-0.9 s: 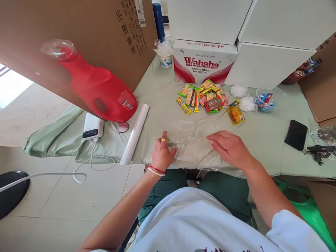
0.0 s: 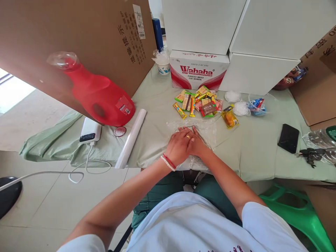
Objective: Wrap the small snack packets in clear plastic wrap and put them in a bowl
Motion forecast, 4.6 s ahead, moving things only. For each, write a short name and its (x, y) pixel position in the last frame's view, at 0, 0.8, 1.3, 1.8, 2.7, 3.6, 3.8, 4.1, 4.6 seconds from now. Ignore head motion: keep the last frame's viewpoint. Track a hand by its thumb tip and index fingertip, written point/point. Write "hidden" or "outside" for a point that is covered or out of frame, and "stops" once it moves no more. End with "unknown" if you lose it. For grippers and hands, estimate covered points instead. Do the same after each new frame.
red and brown snack packet: (208, 109) (193, 127) (181, 142) (186, 139) stops
green-edged snack packet with brown stripe: (187, 102) (187, 102) (187, 102) (187, 102) (187, 102) (170, 100) stops
yellow and orange stick packet: (192, 106) (192, 106) (192, 106) (192, 106) (192, 106) (194, 114) (194, 116) (192, 113) (193, 117)
green-edged beige snack packet: hidden (205, 107) (206, 106) (201, 104) hidden (198, 107) stops
right hand: (180, 145)/(176, 133) (210, 109)/(206, 102) (182, 149)/(179, 139) (200, 112)/(203, 104) (191, 112)/(195, 104) (179, 114)/(177, 105) (194, 120)/(193, 111) (196, 117)/(195, 112) (201, 128)/(199, 125)

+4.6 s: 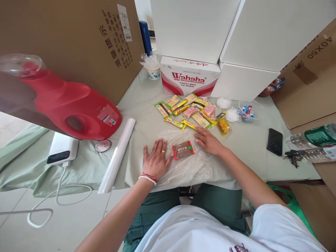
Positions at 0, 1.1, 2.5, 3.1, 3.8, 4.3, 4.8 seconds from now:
left hand: (171, 153)/(167, 141) (171, 153)/(167, 141) (170, 154)/(168, 143) (163, 161)/(165, 148) (167, 162)/(166, 147) stops
right hand: (197, 137)/(193, 133) (219, 118)/(217, 116) (192, 145)/(188, 141) (206, 159)/(201, 155) (202, 121)/(201, 113) (209, 121)/(207, 119) unknown

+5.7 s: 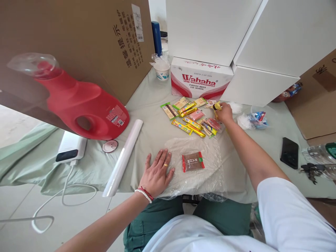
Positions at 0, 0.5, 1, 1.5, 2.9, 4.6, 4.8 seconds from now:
clear plastic wrap sheet: (193, 167) (192, 168) (193, 169) (194, 171) (189, 158) (193, 164) (194, 166)
red and brown snack packet: (193, 162) (193, 162) (189, 165) (194, 156) (186, 162) stops
yellow snack packet with dark stripe: (217, 106) (194, 160) (190, 160) (199, 153) (191, 160) (186, 157) (186, 157)
left hand: (172, 169)/(173, 153) (173, 168)/(172, 153) (173, 168)/(173, 153) (173, 168)/(173, 153) (163, 153)/(160, 149) (176, 153)/(172, 154) (188, 162)/(188, 159)
right hand: (217, 111)/(219, 105) (200, 157)/(192, 150) (192, 170)/(187, 152) (197, 162)/(194, 145) (210, 147)/(208, 142) (186, 169)/(185, 164) (188, 172)/(182, 167)

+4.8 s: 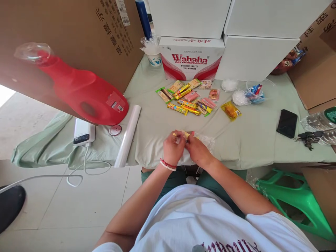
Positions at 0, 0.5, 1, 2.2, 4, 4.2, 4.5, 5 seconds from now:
clear plastic wrap sheet: (189, 140) (194, 143) (178, 135) (260, 90) stops
yellow snack packet with dark stripe: (183, 135) (189, 138) (178, 134) hidden hidden hidden hidden hidden
white wad of plastic wrap: (229, 85) (229, 85) (229, 85) (229, 85) (192, 129) (194, 117) (197, 119) (191, 121)
crinkled clear plastic wrap: hidden hidden hidden hidden (223, 126) (229, 128) (211, 134) (178, 150)
left hand: (183, 136)/(183, 134) (190, 150)/(194, 138) (186, 153)/(191, 143) (164, 143)/(167, 139) (200, 125)/(196, 118) (204, 119)/(190, 103) (212, 133)/(207, 131) (175, 148)/(174, 148)
right hand: (184, 146)/(179, 143) (206, 142)/(209, 138) (179, 128)/(178, 130) (273, 74)/(271, 84) (228, 129)/(232, 129) (236, 131)/(238, 133) (218, 137)/(221, 140) (191, 131)/(189, 121)

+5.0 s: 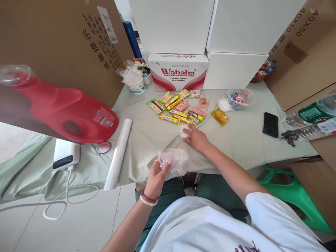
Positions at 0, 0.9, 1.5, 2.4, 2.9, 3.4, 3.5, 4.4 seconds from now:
white wad of plastic wrap: (184, 131) (210, 93) stops
crinkled clear plastic wrap: (174, 162) (183, 154) (183, 155) (176, 153) (184, 149) (187, 144) (189, 147) (191, 150)
left hand: (171, 161)/(170, 160) (170, 158)/(170, 160) (163, 151)/(160, 155) (164, 152)/(166, 154) (157, 151)/(151, 149) (171, 160)/(170, 145) (167, 151)/(170, 144) (166, 156)/(167, 146)
right hand: (186, 141)/(183, 131) (189, 150)/(192, 149) (205, 146)/(208, 145) (185, 155)/(185, 156) (191, 129)/(194, 131) (188, 170)/(181, 162) (189, 173)/(182, 163) (199, 115)/(200, 113)

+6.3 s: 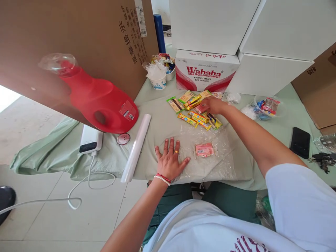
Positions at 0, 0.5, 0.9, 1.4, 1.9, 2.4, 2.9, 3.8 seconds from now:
pink snack packet: (201, 108) (207, 96) (202, 149) (202, 151) (202, 151) (207, 143) (203, 149) (199, 149)
left hand: (188, 158)/(179, 141) (188, 157)/(179, 141) (188, 157)/(179, 141) (188, 157)/(179, 141) (188, 157)/(179, 141) (188, 157)/(179, 141) (180, 153)/(176, 139) (181, 159)/(184, 151)
right hand: (207, 110)/(201, 104) (210, 99)/(210, 98) (207, 150)/(206, 148) (203, 156)/(198, 146) (204, 157)/(200, 145) (207, 150)/(204, 140) (210, 179)/(207, 162) (200, 154)/(198, 144)

